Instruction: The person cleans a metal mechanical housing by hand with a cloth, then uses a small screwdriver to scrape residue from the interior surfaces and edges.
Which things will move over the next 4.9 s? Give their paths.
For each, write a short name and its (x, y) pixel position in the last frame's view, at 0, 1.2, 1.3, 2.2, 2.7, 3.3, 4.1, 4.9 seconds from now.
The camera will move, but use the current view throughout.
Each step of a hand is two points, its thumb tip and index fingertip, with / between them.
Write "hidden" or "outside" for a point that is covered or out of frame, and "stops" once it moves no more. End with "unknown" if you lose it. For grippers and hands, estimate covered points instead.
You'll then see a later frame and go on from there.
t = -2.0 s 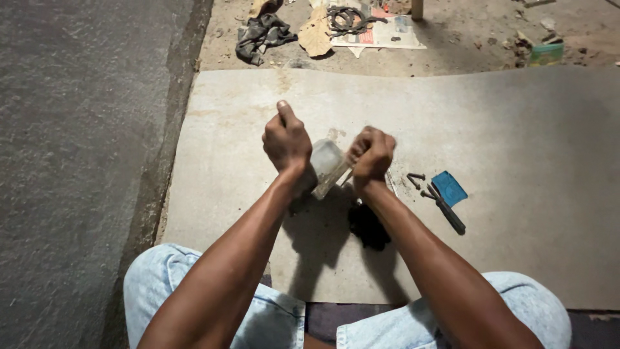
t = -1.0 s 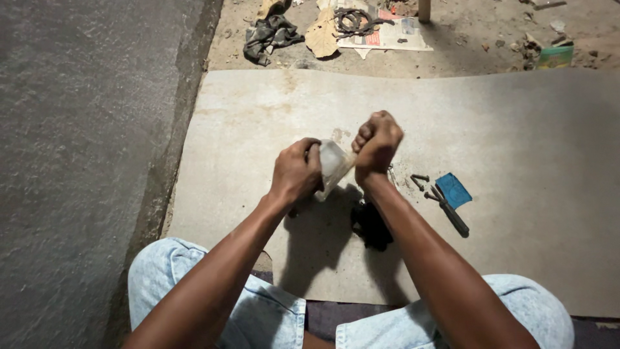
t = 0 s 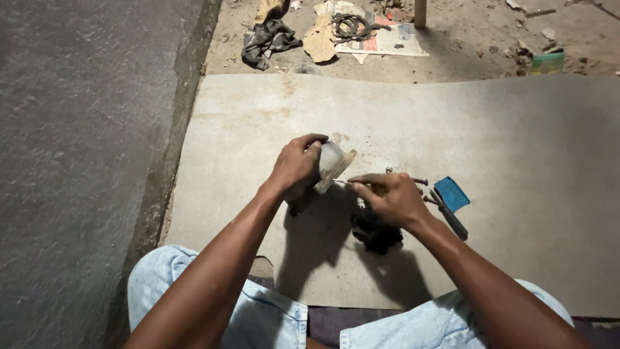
small yellow screwdriver: (370, 187) (378, 173) (372, 180) (369, 190) (383, 167) (384, 169) hidden (379, 172)
right hand: (361, 181)/(358, 179) (365, 173)/(367, 175) (361, 182)/(362, 185) (355, 180)/(356, 184) (371, 161)/(376, 164) (370, 166)/(374, 169) (381, 166)/(387, 174) (361, 170)/(369, 172)

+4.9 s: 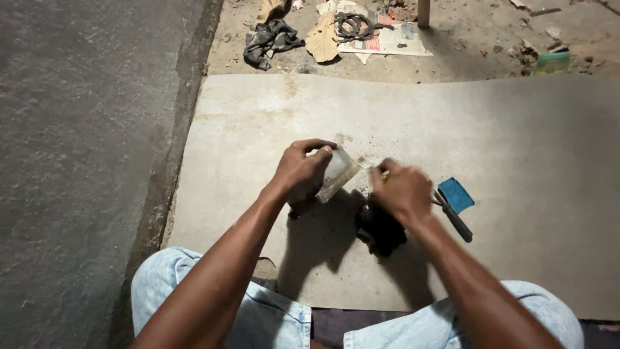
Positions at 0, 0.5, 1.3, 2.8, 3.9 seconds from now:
small yellow screwdriver: (382, 174) (383, 164) (376, 151) (360, 161) (374, 157)
left hand: (328, 150)/(333, 148) (323, 152)/(334, 143) (329, 139)/(320, 142) (329, 136)/(313, 144) (335, 149)/(311, 149)
right hand: (364, 173)/(372, 174) (372, 165)/(376, 154) (365, 147)/(377, 135) (358, 151)/(370, 145) (364, 151)/(380, 145)

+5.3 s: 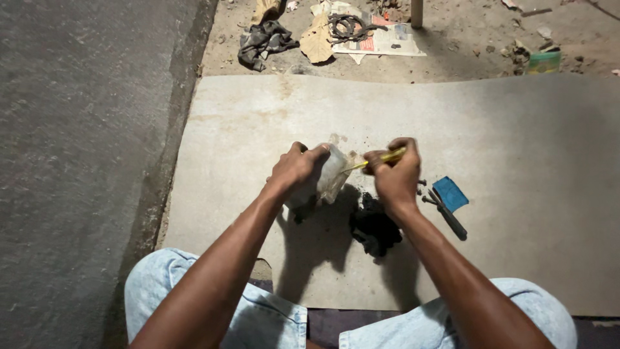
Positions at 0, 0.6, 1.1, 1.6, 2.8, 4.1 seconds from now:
gray metal housing: (325, 176) (324, 176) (325, 179) (324, 185) (316, 187) (315, 185)
small yellow screwdriver: (378, 160) (376, 161) (377, 153) (390, 150) (386, 159) (393, 151)
left hand: (324, 146)/(306, 156) (322, 146)/(306, 158) (329, 151)/(312, 155) (330, 159)/(320, 158) (321, 161)/(312, 159) (315, 160)/(308, 156)
right hand: (366, 156)/(379, 150) (363, 158)/(377, 152) (368, 147)/(380, 141) (384, 148)/(394, 135) (389, 148)/(402, 140) (395, 145)/(407, 136)

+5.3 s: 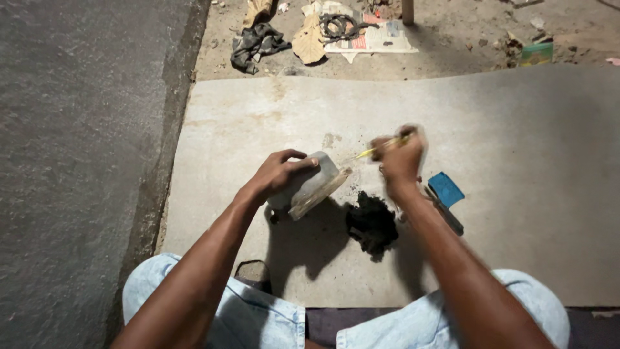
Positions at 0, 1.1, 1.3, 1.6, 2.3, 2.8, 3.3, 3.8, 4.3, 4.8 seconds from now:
gray metal housing: (310, 186) (313, 186) (319, 173) (313, 181) (310, 185) stops
small yellow screwdriver: (382, 147) (399, 245) stops
black cleaning cloth: (371, 225) (357, 164) (302, 209) (360, 157) (334, 168) (367, 154) (355, 199) (358, 238) stops
blue-backed sandpaper piece: (446, 189) (446, 189) (446, 189) (446, 189) (446, 189) (446, 189) (446, 189) (436, 178) (356, 199) (373, 148)
left hand: (314, 164)/(305, 160) (318, 159)/(299, 155) (320, 160)/(304, 155) (319, 159)/(313, 154) (312, 160)/(311, 158) (308, 157)/(306, 156) (307, 151)/(308, 152) stops
right hand: (381, 146)/(387, 137) (359, 192)/(354, 159) (323, 221)/(300, 205) (362, 177)/(352, 161) (350, 189)/(337, 173) (363, 162)/(357, 155) (377, 201)/(361, 179) (430, 189)/(442, 185) (353, 184)/(351, 172) (377, 158)/(369, 140)

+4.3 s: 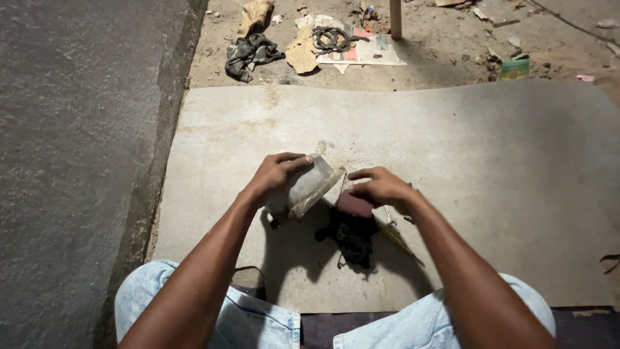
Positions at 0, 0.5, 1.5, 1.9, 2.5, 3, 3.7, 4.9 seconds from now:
gray metal housing: (306, 186) (305, 188) (307, 190) (317, 203) (306, 186) (301, 185) stops
blue-backed sandpaper piece: (356, 203) (372, 153) (425, 184) (373, 188) (335, 175) (339, 162) (318, 186) (324, 183)
left hand: (308, 160)/(307, 160) (305, 159)/(307, 160) (314, 161)/(315, 155) (342, 188)/(339, 169) (315, 157)/(311, 158) (305, 153)/(305, 155) (306, 156)/(304, 158) (305, 156)/(301, 159)
right hand: (351, 188)/(348, 177) (374, 163)/(367, 146) (406, 162)/(408, 154) (353, 157)/(346, 145) (343, 181)/(334, 168) (361, 178)/(340, 161) (340, 181)/(319, 171) (338, 192)/(313, 188)

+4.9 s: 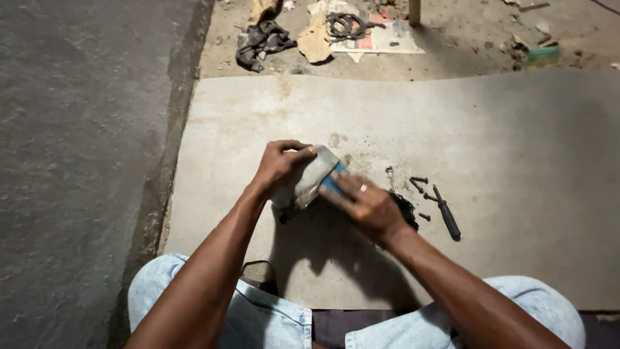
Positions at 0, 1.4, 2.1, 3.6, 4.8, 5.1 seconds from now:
blue-backed sandpaper piece: (334, 180) (330, 185) (342, 170) (336, 180) (328, 181) (337, 174)
right hand: (347, 188)/(322, 184) (339, 205)/(322, 192) (346, 195)/(321, 189) (340, 196)/(322, 194) stops

